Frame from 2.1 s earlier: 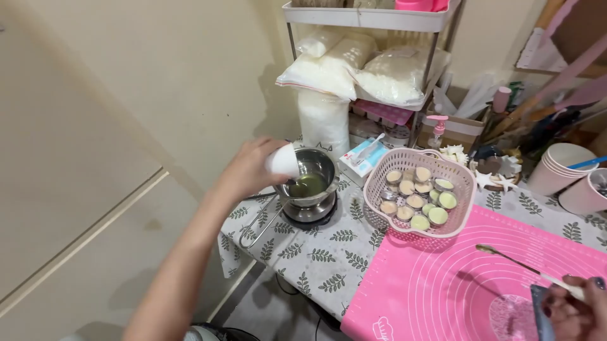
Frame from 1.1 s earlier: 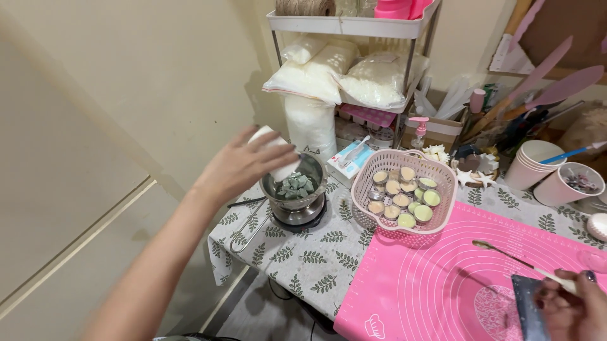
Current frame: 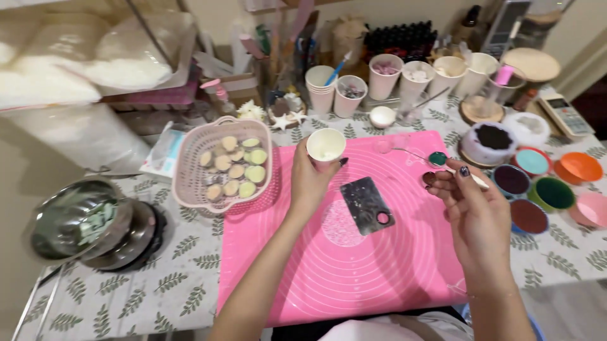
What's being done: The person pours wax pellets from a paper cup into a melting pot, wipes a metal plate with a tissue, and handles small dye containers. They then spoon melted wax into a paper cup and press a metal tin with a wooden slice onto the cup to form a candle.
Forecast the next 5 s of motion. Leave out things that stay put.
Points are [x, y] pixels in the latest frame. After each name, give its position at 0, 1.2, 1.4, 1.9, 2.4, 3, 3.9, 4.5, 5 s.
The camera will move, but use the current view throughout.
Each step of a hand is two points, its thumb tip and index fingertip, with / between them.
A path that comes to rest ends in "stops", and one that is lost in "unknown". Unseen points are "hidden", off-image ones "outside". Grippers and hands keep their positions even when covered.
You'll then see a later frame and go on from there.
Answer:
small metal spoon with white handle: [439, 165] [417, 175] [379, 142] [333, 154] [344, 141] stops
white tissue: [163, 145] [163, 145] [163, 145] [168, 142] [157, 130] [138, 107] [83, 97] [339, 192] [348, 207]
blue and white tissue pack: [167, 153] [167, 153] [167, 153] [167, 153] [175, 146] [171, 137] [165, 161] stops
left hand: [340, 162]/[314, 136] [321, 155]/[320, 154] [288, 149]/[288, 142] [160, 151]/[150, 150] [138, 123]/[137, 122] [114, 101]/[109, 102] [42, 80]/[15, 71] [326, 197]/[326, 197] [344, 212]/[348, 198]
right hand: [465, 172]/[449, 164] [457, 177]/[432, 173] [404, 140]/[390, 137] [345, 135]/[340, 134] [364, 148]/[361, 141] [416, 163]/[404, 157] [345, 183]/[338, 168] [349, 187]/[334, 182] [360, 214]/[353, 192]

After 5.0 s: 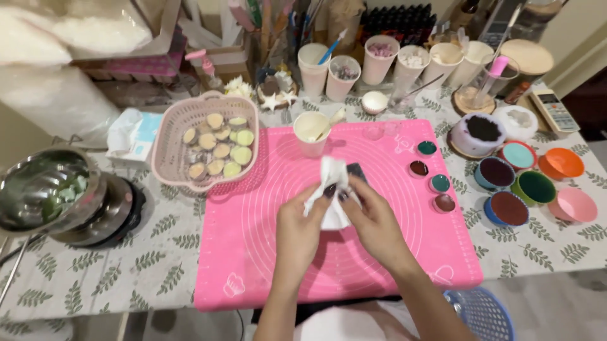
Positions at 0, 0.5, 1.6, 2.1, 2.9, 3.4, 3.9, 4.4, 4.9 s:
white tissue: [331, 192] [350, 208] [362, 240] [355, 210] [382, 217] [368, 231] [385, 241] [383, 243] [380, 243]
blue mold with brown wax: [506, 209] [506, 209] [506, 209] [506, 209] [506, 209] [506, 209] [509, 208] [514, 209] [551, 222]
left hand: [326, 197]/[331, 184] [335, 216]/[341, 218] [302, 209]/[346, 209] [345, 221]/[348, 213] [365, 215]/[367, 197] [352, 220]/[372, 211] [371, 231]/[389, 224] [368, 233]/[386, 226] [364, 236]/[383, 230]
right hand: [343, 200]/[337, 177] [380, 216]/[375, 182] [396, 220]/[389, 208] [364, 226]/[358, 200] [447, 219]/[458, 200] [488, 218]/[567, 213] [488, 217]/[561, 207] [491, 213]/[559, 202] [524, 227]/[597, 217]

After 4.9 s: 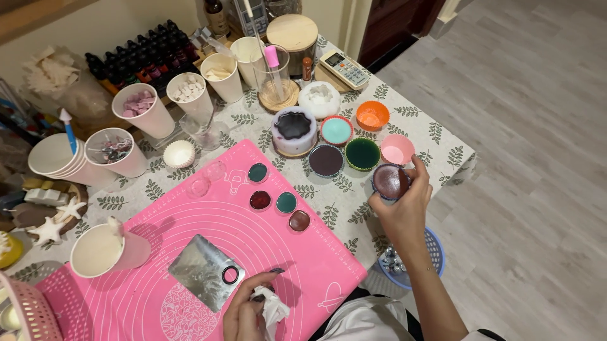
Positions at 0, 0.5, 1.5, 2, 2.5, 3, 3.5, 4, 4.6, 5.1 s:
white tissue: [271, 307] [269, 310] [276, 313] [276, 313] [274, 314] [276, 314] [279, 315] [280, 317] [274, 317] [263, 323]
brown wax tealight: [299, 221] [299, 221] [334, 195] [341, 182] stops
teal wax tealight: [285, 202] [285, 202] [285, 202] [285, 202] [285, 202] [290, 203] [335, 208] [354, 196] stops
left hand: [256, 305]/[273, 279] [252, 303]/[268, 277] [258, 306]/[276, 282] [258, 309]/[275, 283] [255, 309]/[272, 284] [258, 309]/[275, 283] [261, 309]/[276, 284] [262, 312]/[278, 285] [258, 312]/[274, 285] [245, 318]/[260, 292]
right hand: [375, 197]/[414, 159] [385, 195]/[422, 170] [327, 208]/[340, 176] [335, 194]/[347, 168] [286, 216]/[296, 182] [287, 216]/[293, 182] [327, 220]/[338, 186] [345, 203]/[365, 178] [271, 193]/[278, 164] [256, 179]/[256, 153]

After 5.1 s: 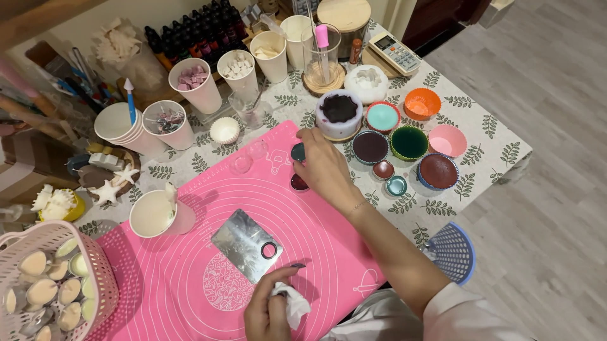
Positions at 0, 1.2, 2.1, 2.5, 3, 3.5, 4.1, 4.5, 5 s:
white tissue: [293, 303] [292, 308] [288, 315] [288, 314] [291, 314] [291, 318] [298, 323] [302, 325] [303, 327]
teal wax tealight: [299, 152] [299, 152] [300, 155] [303, 156] [309, 159] [324, 164] [345, 180] [360, 186] [372, 187]
left hand: [276, 296]/[291, 273] [275, 302]/[290, 277] [270, 309]/[285, 283] [270, 309]/[285, 283] [273, 310]/[288, 283] [273, 312]/[290, 285] [279, 318]/[296, 291] [283, 317]/[302, 293] [285, 320]/[301, 294]
right hand: [297, 162]/[299, 136] [313, 187]/[314, 162] [308, 168]/[300, 149] [309, 169]/[304, 149] [316, 170]/[311, 152] [329, 178]/[326, 157] [349, 197]/[346, 172] [365, 203]/[361, 180] [379, 205]/[374, 182]

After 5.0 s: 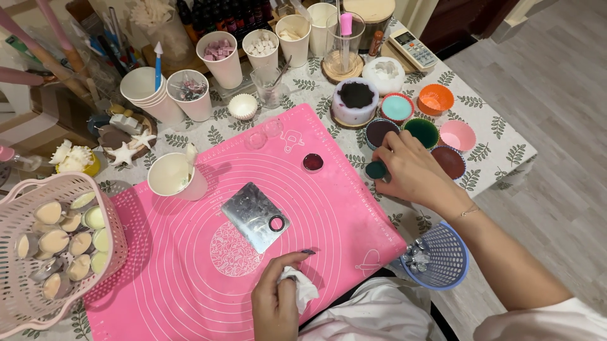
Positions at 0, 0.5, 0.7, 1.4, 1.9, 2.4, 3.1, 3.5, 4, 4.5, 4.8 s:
white tissue: [302, 288] [302, 288] [297, 286] [288, 248] [280, 260] [277, 265] [267, 271] [254, 274] [234, 276] [195, 300] [147, 324]
left hand: [285, 281]/[302, 259] [285, 281]/[304, 258] [280, 280]/[299, 257] [300, 230]/[301, 226] [293, 241]/[293, 234] [291, 247]/[291, 240] [281, 251]/[283, 243] [232, 247]/[235, 231] [209, 268]/[205, 242] [164, 303]/[155, 266] outside/[73, 318]
right hand: [381, 183]/[378, 161] [384, 183]/[383, 158] [411, 178]/[413, 153] [324, 182]/[329, 153] [313, 174]/[325, 149] [310, 175]/[322, 152] [395, 147]/[454, 109] [400, 168]/[400, 162] [267, 254]/[259, 215] [200, 302]/[191, 291] [158, 327]/[150, 317]

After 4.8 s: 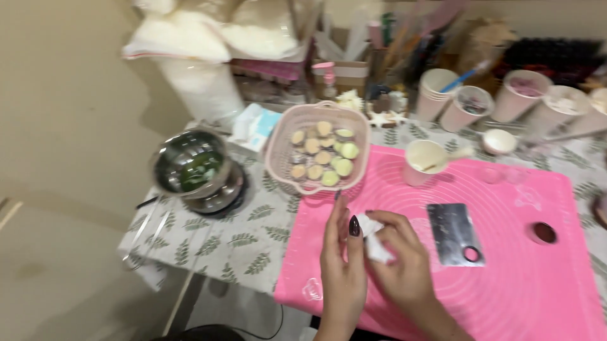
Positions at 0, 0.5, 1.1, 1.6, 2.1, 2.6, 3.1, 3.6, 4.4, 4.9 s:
white tissue: [373, 239] [399, 236] [355, 249] [354, 233] hidden hidden hidden hidden outside outside
pale green wax tealight: hidden hidden hidden hidden hidden hidden [334, 149] [384, 216] [379, 217] [379, 217]
rectangular metal plate with hole: [454, 234] [454, 234] [454, 234] [454, 234] [454, 234] [454, 234] [435, 230] [433, 228] [506, 264] outside
left hand: [354, 229]/[341, 198] [249, 240]/[220, 219] [168, 229]/[138, 220] [167, 224]/[115, 203] [302, 201]/[285, 169] [339, 156]/[328, 132] [341, 156]/[329, 142] [390, 224]/[382, 204] [522, 318]/[518, 320] outside
right hand: [367, 246]/[369, 236] [399, 226]/[397, 226] [348, 237]/[340, 233] [337, 231]/[337, 233] [368, 209]/[365, 199] [438, 228]/[464, 215] [429, 252]/[473, 240] [419, 254]/[466, 241] [545, 308]/[526, 299] outside

